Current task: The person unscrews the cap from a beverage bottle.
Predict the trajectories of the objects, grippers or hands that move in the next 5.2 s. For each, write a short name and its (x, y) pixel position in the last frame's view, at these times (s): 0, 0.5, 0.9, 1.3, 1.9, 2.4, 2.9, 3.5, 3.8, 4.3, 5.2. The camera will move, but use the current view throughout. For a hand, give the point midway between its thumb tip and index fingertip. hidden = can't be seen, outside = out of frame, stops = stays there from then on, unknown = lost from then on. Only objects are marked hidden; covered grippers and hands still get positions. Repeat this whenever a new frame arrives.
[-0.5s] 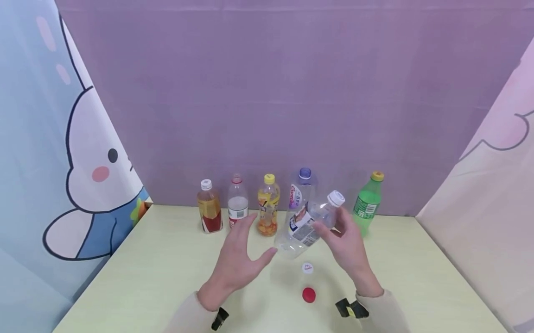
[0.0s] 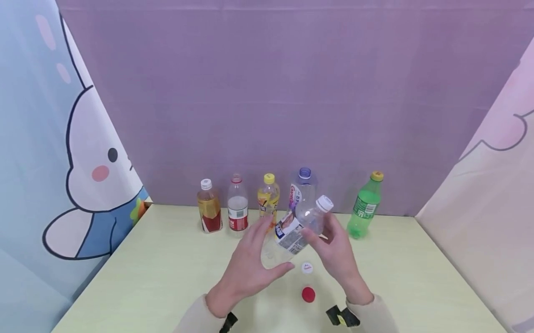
clear square bottle with blue and white label: (295, 231) (290, 234) (287, 236) (285, 239) (285, 245) (283, 246) (280, 244) stops
white cap with blue emblem: (325, 203) (319, 206) (317, 212) (318, 216) (321, 230) stops
left hand: (282, 240) (282, 244) (277, 244) (276, 246) (277, 251) (275, 251) (272, 249) stops
right hand: (308, 219) (302, 223) (303, 225) (319, 221) (318, 227) (317, 227) (316, 228) (317, 223) (318, 227) stops

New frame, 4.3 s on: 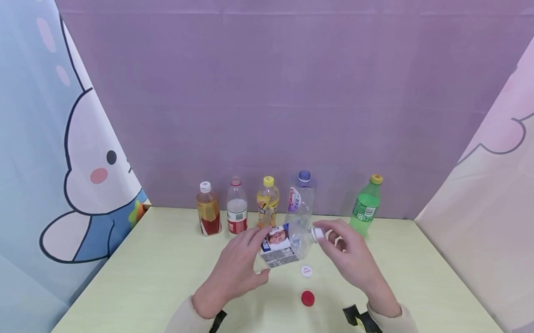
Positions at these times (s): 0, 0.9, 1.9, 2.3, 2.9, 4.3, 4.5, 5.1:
clear square bottle with blue and white label: (279, 245) (279, 245) (277, 244) (277, 244) (276, 245) (276, 244) (275, 244) (271, 236)

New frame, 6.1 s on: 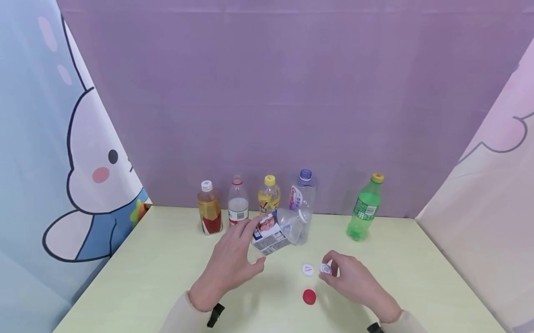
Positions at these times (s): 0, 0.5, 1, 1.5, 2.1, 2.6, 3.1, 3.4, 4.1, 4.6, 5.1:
clear square bottle with blue and white label: (270, 233) (270, 233) (270, 233) (271, 232) (279, 236) (287, 240) (310, 235) (327, 227) (334, 215) stops
white cap with blue emblem: (325, 268) (327, 286) (328, 291) stops
left hand: (262, 240) (262, 239) (262, 241) (263, 240) (273, 243) (283, 247) (275, 224) (266, 204) (266, 194) (266, 197) (268, 201)
right hand: (321, 272) (323, 289) (324, 296) (323, 276) (301, 240) (300, 229) (321, 225) (337, 217) (342, 205) (338, 207) (338, 211)

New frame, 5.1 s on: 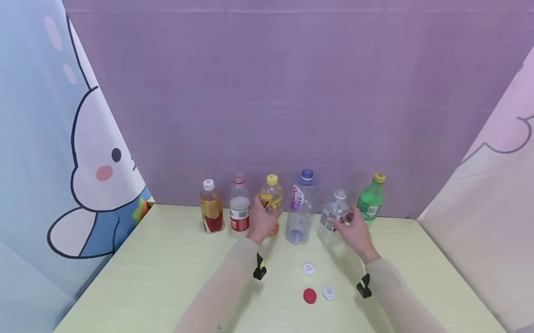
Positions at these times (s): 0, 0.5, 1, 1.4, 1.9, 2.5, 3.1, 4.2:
yellow-label iced tea bottle: (271, 206) (269, 209) (266, 213) (268, 222) (268, 234) (274, 241) (273, 248) (273, 248)
yellow bottle cap: (272, 179) (271, 180) (269, 183) (280, 197) (293, 212) (313, 231) (315, 240) (315, 240)
left hand: (270, 200) (268, 203) (266, 209) (267, 222) (270, 234) (275, 243) (280, 250) (278, 251)
right hand: (339, 211) (348, 207) (341, 206) (329, 212) (318, 228) (317, 229) (311, 237) (311, 237)

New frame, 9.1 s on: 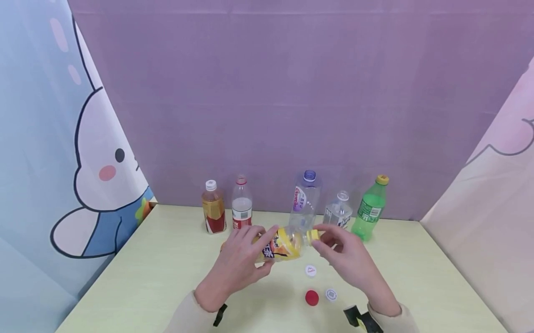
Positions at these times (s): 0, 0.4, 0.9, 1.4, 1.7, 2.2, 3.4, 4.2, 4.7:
yellow-label iced tea bottle: (270, 245) (269, 244) (264, 238) (262, 235) (261, 230) (263, 223) (270, 209) (271, 216) (273, 215)
yellow bottle cap: (313, 237) (318, 231) (318, 242) (307, 259) (301, 267) (292, 278) (291, 286) stops
left hand: (275, 247) (273, 245) (268, 240) (264, 234) (261, 230) (262, 222) (269, 206) (270, 213) (271, 214)
right hand: (311, 237) (314, 233) (313, 244) (303, 261) (298, 270) (289, 281) (292, 286) (328, 239) (360, 208)

